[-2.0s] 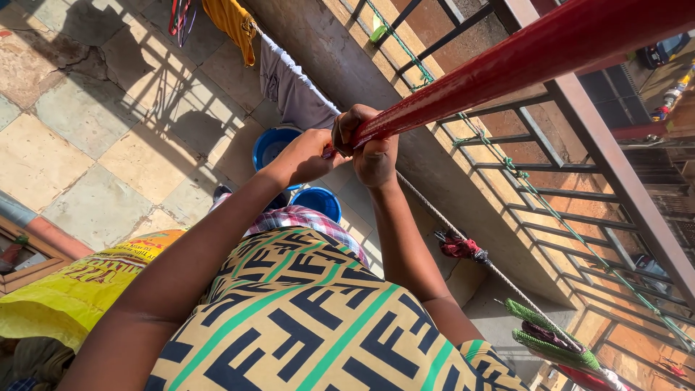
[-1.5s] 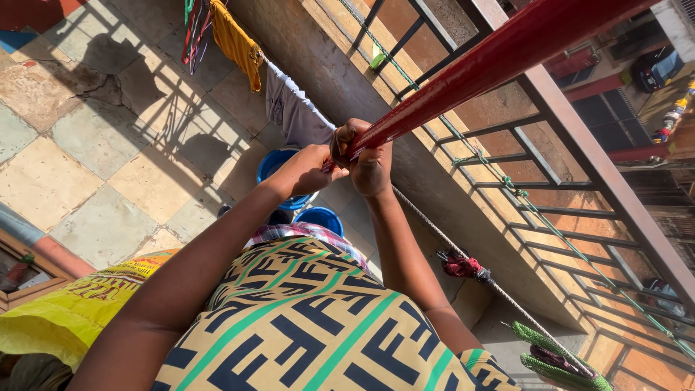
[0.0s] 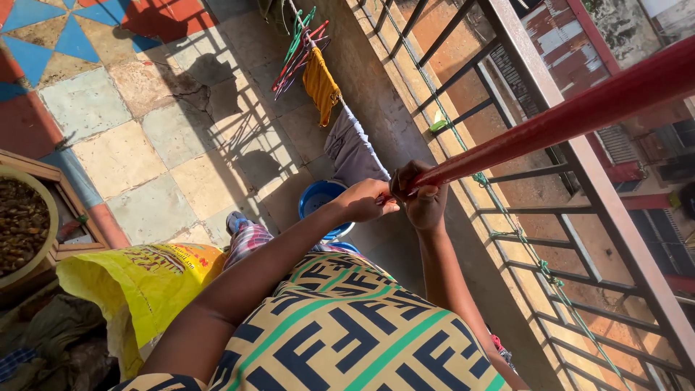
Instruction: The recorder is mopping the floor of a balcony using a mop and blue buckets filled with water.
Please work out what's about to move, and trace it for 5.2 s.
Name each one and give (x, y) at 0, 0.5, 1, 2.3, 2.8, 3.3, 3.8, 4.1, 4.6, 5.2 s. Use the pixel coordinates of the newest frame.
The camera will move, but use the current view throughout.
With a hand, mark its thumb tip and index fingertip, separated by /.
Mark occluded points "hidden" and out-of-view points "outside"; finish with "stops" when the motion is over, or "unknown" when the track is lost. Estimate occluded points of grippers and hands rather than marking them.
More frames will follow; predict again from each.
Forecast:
red-handled string mop: (440, 175) (430, 189) (429, 193) (244, 101) (151, 127) (161, 102) (108, 79) (23, 61) outside outside
left hand: (397, 208)/(398, 203) (395, 209)/(396, 203) (397, 210)/(397, 207) (259, 118)/(258, 95) (215, 144)/(209, 149) (233, 128)/(231, 126) (172, 105)/(175, 104) (109, 85)/(108, 85) (83, 23)/(84, 29) (130, 29)/(133, 30)
right hand: (437, 195)/(410, 192) (440, 201)/(411, 194) (436, 204)/(407, 196) (258, 84)/(263, 78) (164, 136)/(170, 138) (224, 78)/(230, 96) (158, 50)/(165, 58) (52, 26)/(69, 32) outside outside

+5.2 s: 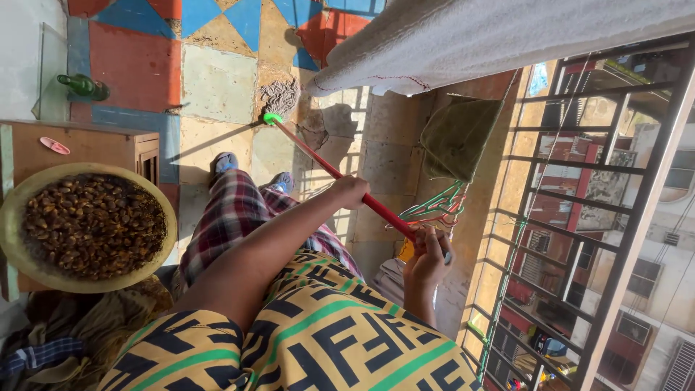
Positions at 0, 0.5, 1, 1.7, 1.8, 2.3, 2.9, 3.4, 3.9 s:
red-handled string mop: (331, 171) (258, 140) (161, 82) (217, 105) (201, 101) (157, 89) (138, 43) (133, 57) (134, 81)
left hand: (361, 206)/(361, 203) (304, 180)/(307, 176) (233, 110)/(231, 110) (281, 141)/(280, 142) (267, 139)/(267, 139) (241, 116)/(236, 115) (228, 67)/(219, 77) (216, 73)/(212, 84) (214, 93)/(209, 100)
right hand: (431, 233)/(426, 243) (380, 205)/(375, 209) (260, 112)/(265, 122) (342, 131)/(334, 138) (330, 131)/(324, 138) (256, 97)/(262, 108) (202, 10)/(215, 46) (222, 33)/(229, 59) (250, 53)/(253, 76)

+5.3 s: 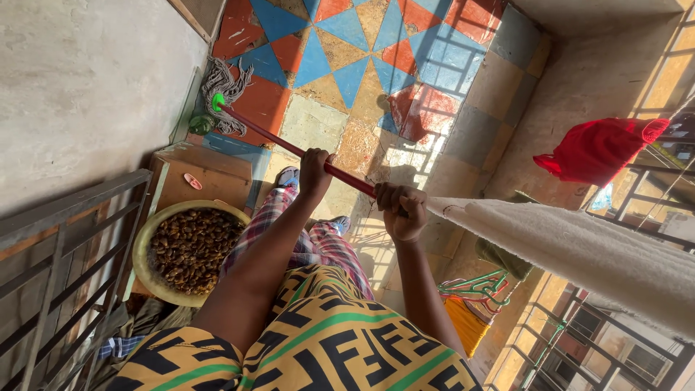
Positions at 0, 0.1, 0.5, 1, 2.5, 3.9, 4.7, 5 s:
red-handled string mop: (293, 150) (294, 150) (291, 155) (285, 157) (334, 170) (341, 229) (441, 321) (425, 328)
left hand: (334, 155)/(327, 162) (333, 155)/(325, 162) (329, 160)/(322, 167) (324, 163)/(317, 170) (365, 180)/(359, 185) (361, 239)/(352, 243) (435, 331)/(428, 328) (416, 341)/(417, 340)
right hand: (402, 199)/(398, 211) (401, 199)/(395, 211) (395, 209)/(390, 220) (385, 214)/(382, 224) (408, 258)/(410, 263) (432, 301)/(426, 313) outside outside

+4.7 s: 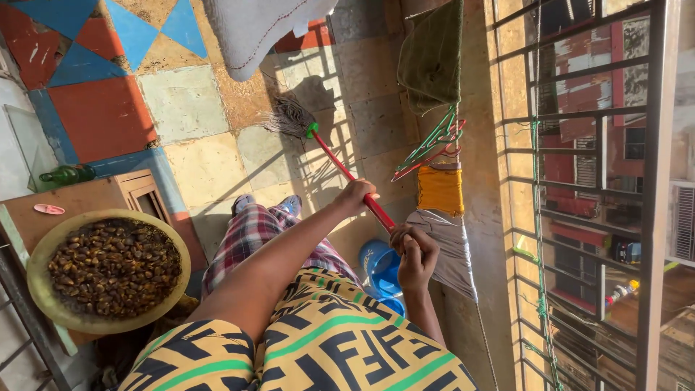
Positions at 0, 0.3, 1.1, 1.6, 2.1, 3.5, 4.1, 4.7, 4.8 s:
red-handled string mop: (347, 175) (342, 195) (234, 223) (311, 205) (359, 162) (497, 91) (433, 96) (408, 109) (423, 103)
left hand: (377, 198)/(368, 199) (368, 221)/(369, 220) (280, 225)/(275, 227) (333, 205)/(326, 214) (358, 163)/(352, 170) (471, 135)/(461, 134) (422, 132)/(413, 133) (396, 138)/(391, 139) (408, 134)/(405, 135)
right hand: (408, 241)/(403, 251) (437, 254)/(426, 265) (336, 251)/(337, 265) (378, 274)/(379, 277) (416, 226)/(418, 227) (564, 141)/(553, 148) (517, 135)/(511, 149) (478, 131)/(473, 148) (492, 131)/(487, 148)

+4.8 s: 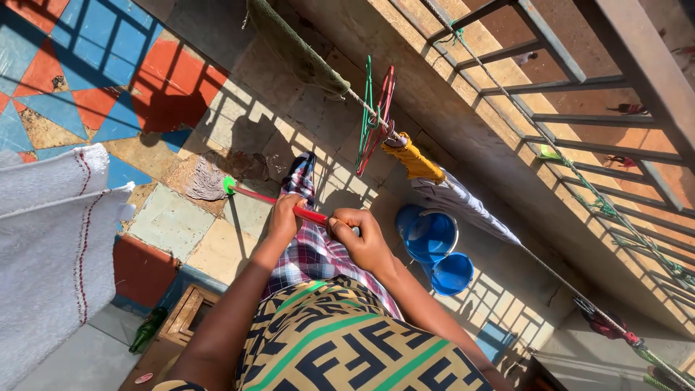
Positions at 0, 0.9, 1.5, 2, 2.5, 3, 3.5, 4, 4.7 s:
red-handled string mop: (271, 201) (366, 131) (403, 207) (411, 236) (385, 217) (344, 154) (360, 168) (396, 211) (421, 241)
left hand: (302, 201)/(302, 202) (362, 165)/(356, 163) (384, 241)/(383, 238) (380, 281)/(381, 280) (377, 264)/(377, 261) (342, 193)/(345, 191) (362, 197)/(356, 196) (385, 239)/(383, 237) (404, 281)/(404, 278)
right hand: (333, 221)/(343, 237) (389, 225)/(381, 233) (406, 320)/(399, 323) (402, 376)/(403, 375) (447, 355)/(436, 361) (403, 257)/(392, 264) (411, 263)/(400, 275) (416, 321)/(405, 329) (442, 368)/(430, 367)

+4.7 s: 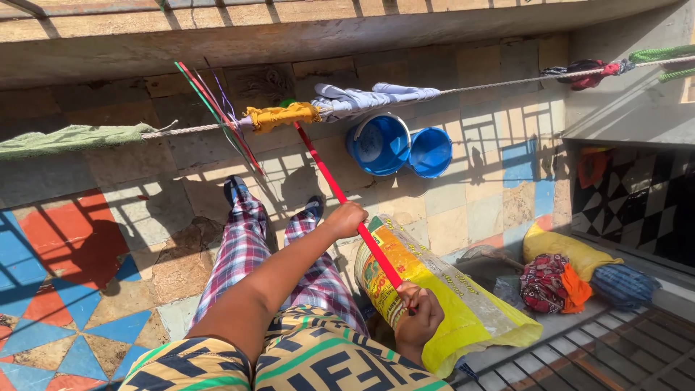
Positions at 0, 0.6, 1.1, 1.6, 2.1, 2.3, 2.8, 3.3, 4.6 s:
red-handled string mop: (336, 190) (260, 201) (216, 219) (324, 219) (355, 239) (327, 248) (261, 262) (207, 279) (402, 242)
left hand: (363, 225)/(361, 222) (308, 222)/(308, 218) (266, 213)/(260, 218) (360, 215)/(354, 219) (385, 251)/(386, 247) (364, 259)/(367, 253) (304, 260)/(306, 253) (261, 254)/(257, 258) (416, 253)/(414, 250)
right hand: (422, 290)/(411, 299) (393, 244)/(390, 259) (325, 236)/(328, 253) (431, 269)/(433, 287) (474, 299)/(468, 316) (455, 297)/(451, 311) (386, 285)/(383, 300) (306, 295)/(315, 311) (491, 349)/(491, 352)

